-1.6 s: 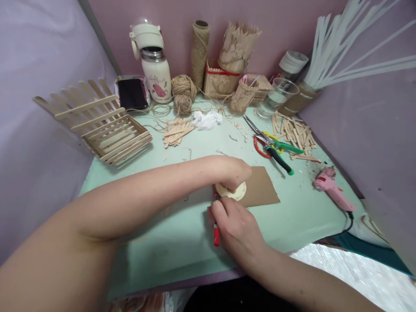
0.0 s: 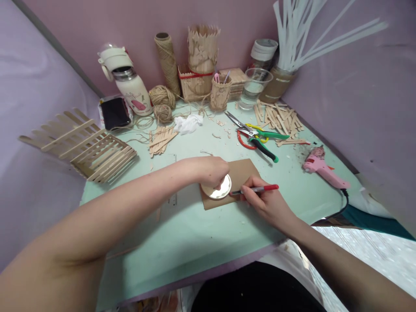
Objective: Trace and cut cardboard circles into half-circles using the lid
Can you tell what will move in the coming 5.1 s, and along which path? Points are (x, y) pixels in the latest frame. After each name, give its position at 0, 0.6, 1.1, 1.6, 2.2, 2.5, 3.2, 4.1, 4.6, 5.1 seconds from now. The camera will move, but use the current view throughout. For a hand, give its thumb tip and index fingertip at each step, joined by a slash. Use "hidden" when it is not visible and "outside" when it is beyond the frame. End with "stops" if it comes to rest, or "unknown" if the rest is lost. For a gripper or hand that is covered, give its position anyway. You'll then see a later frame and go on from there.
red marker pen: (256, 190) (255, 179) (264, 146) (249, 143) (243, 153) (243, 152) (239, 152) (234, 142) stops
round cream lid: (217, 186) (218, 186) (220, 185) (227, 183) (226, 190) (223, 191) (183, 157) (179, 154) stops
brown cardboard sheet: (234, 182) (234, 182) (234, 182) (234, 182) (234, 182) (234, 182) (234, 182) (231, 183) (230, 182) (231, 154)
left hand: (219, 187)/(215, 186) (218, 185)/(214, 185) (217, 186)/(215, 187) (219, 184)/(214, 191) (233, 208)/(226, 171) (225, 204)/(222, 175) (188, 164)/(181, 145) (221, 200)/(210, 158) (215, 208)/(217, 160) (210, 182)/(208, 141)
right hand: (242, 185)/(246, 198) (242, 176)/(249, 190) (254, 141)/(249, 146) (241, 139)/(233, 141) (237, 147)/(229, 147) (235, 147)/(229, 147) (246, 147)/(231, 136) (240, 166)/(234, 150) (250, 199)/(233, 156) (264, 142)/(249, 139)

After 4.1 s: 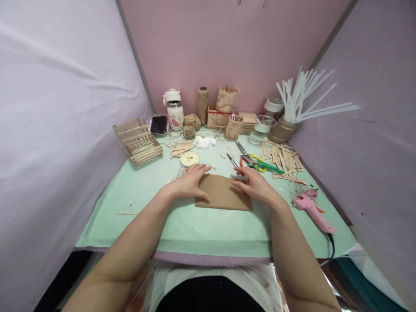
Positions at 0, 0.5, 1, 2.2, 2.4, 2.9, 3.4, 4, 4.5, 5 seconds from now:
brown cardboard sheet: (223, 192) (222, 191) (225, 166) (213, 166) (170, 137) (176, 139) (181, 141) (180, 142) (191, 145) (190, 142)
green-handled pruning shears: (257, 165) (257, 165) (257, 165) (257, 165) (257, 165) (257, 165) (258, 167) (216, 167) (212, 170) (212, 170)
left hand: (210, 201)/(212, 169) (204, 207)/(216, 170) (206, 184)/(209, 151) (196, 156)/(198, 154) (158, 143)/(160, 136) (161, 143)/(163, 137) (165, 144)/(168, 139) (165, 145)/(167, 139) (174, 146)/(176, 142) (180, 148)/(178, 145)
right hand: (234, 181)/(233, 169) (236, 211)/(231, 172) (251, 164)/(244, 162) (246, 164)/(240, 168) (259, 159)/(256, 161) (258, 158)/(267, 150) (253, 179)/(263, 158) (207, 177)/(219, 162) (248, 165)/(251, 162) (245, 163)/(245, 162)

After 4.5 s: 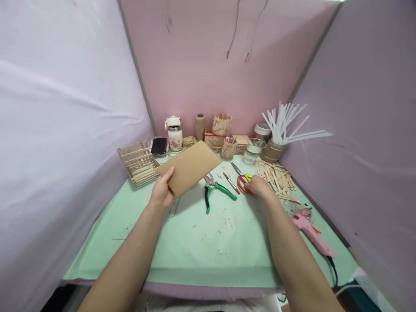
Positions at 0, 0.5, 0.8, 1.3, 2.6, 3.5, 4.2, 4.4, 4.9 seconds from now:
brown cardboard sheet: (190, 167) (189, 165) (182, 163) (181, 165) (194, 173) (198, 177) stops
red and yellow scissors: (242, 177) (241, 177) (224, 186) (172, 217) (182, 218) (179, 214) (181, 211) stops
left hand: (174, 169)/(176, 164) (180, 171)/(178, 168) (167, 165)/(167, 162) (165, 165)/(164, 162) (177, 170)/(177, 167) (187, 179)/(186, 171) (189, 181)/(188, 172) stops
right hand: (244, 185)/(247, 182) (240, 183)/(241, 183) (224, 187)/(226, 185) (208, 218)/(206, 208) (205, 208)/(213, 221) (206, 207)/(213, 221) (207, 204)/(213, 219) (206, 202)/(211, 218) (206, 203)/(218, 217)

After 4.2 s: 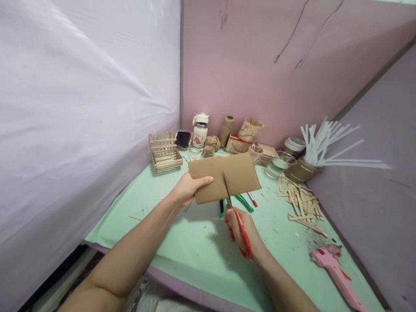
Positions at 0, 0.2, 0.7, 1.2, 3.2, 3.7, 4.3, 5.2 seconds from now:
brown cardboard sheet: (224, 178) (225, 178) (225, 177) (227, 182) (219, 231) (235, 176) (215, 157) (220, 164)
red and yellow scissors: (231, 210) (231, 208) (234, 207) (235, 207) (241, 208) (265, 192) (235, 204) (234, 203)
right hand: (226, 206)/(227, 223) (226, 204)/(226, 222) (225, 205)/(234, 223) (227, 200)/(230, 219) (226, 207)/(237, 204) (247, 184)/(253, 194) (228, 208)/(231, 215) (228, 203)/(236, 218)

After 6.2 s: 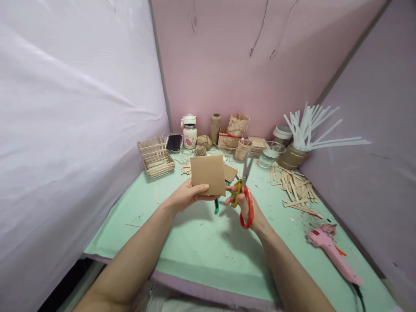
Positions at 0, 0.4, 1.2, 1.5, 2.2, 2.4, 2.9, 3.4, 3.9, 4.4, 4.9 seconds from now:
brown cardboard sheet: (208, 175) (217, 189) (215, 190) (233, 184) (241, 180) (242, 182) (244, 186) (243, 192) (245, 200) (245, 202) (244, 207)
red and yellow scissors: (243, 189) (245, 192) (238, 222) (256, 221) (265, 217) (266, 219) (269, 225) (266, 230) (268, 233) (270, 234) (269, 236)
left hand: (211, 185)/(215, 178) (217, 198)/(222, 192) (215, 187)/(215, 183) (236, 180)/(233, 177) (246, 175)/(240, 172) (245, 176)/(240, 173) (249, 181)/(243, 177) (251, 184)/(249, 183) (256, 192)/(254, 192) (256, 193)/(254, 193) (255, 199)/(253, 197)
right hand: (234, 191)/(229, 193) (228, 193)/(235, 195) (235, 229)/(225, 227) (255, 226)/(244, 237) (264, 213)/(255, 233) (264, 214)/(252, 233) (269, 220)/(257, 241) (265, 226)/(260, 247) (269, 232)/(255, 247) (266, 228)/(267, 256) (273, 236)/(263, 258)

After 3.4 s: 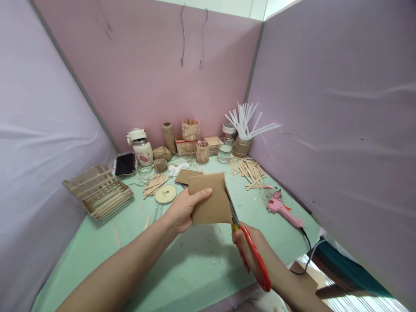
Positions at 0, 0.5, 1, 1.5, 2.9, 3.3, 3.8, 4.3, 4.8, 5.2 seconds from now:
brown cardboard sheet: (210, 198) (214, 205) (214, 207) (214, 212) (214, 216) (215, 221) (214, 222) (211, 225) stops
red and yellow scissors: (237, 225) (239, 227) (241, 228) (241, 231) (246, 234) (241, 231) (241, 232) (246, 237) (240, 235) (240, 235)
left hand: (214, 189)/(213, 186) (220, 195)/(219, 193) (220, 196)/(219, 194) (221, 201)/(220, 199) (221, 208)/(222, 205) (222, 213)/(224, 207) (221, 215)/(223, 209) (219, 218)/(223, 213) (220, 213)/(223, 216) (220, 213)/(221, 216)
right hand: (235, 224)/(237, 244) (239, 228)/(234, 245) (236, 225)/(245, 249) (243, 231)/(243, 253) (240, 237)/(257, 254) (251, 243)/(243, 257) (247, 240)/(252, 261) (241, 242)/(261, 258) (248, 249)/(246, 261) (248, 248)/(250, 262)

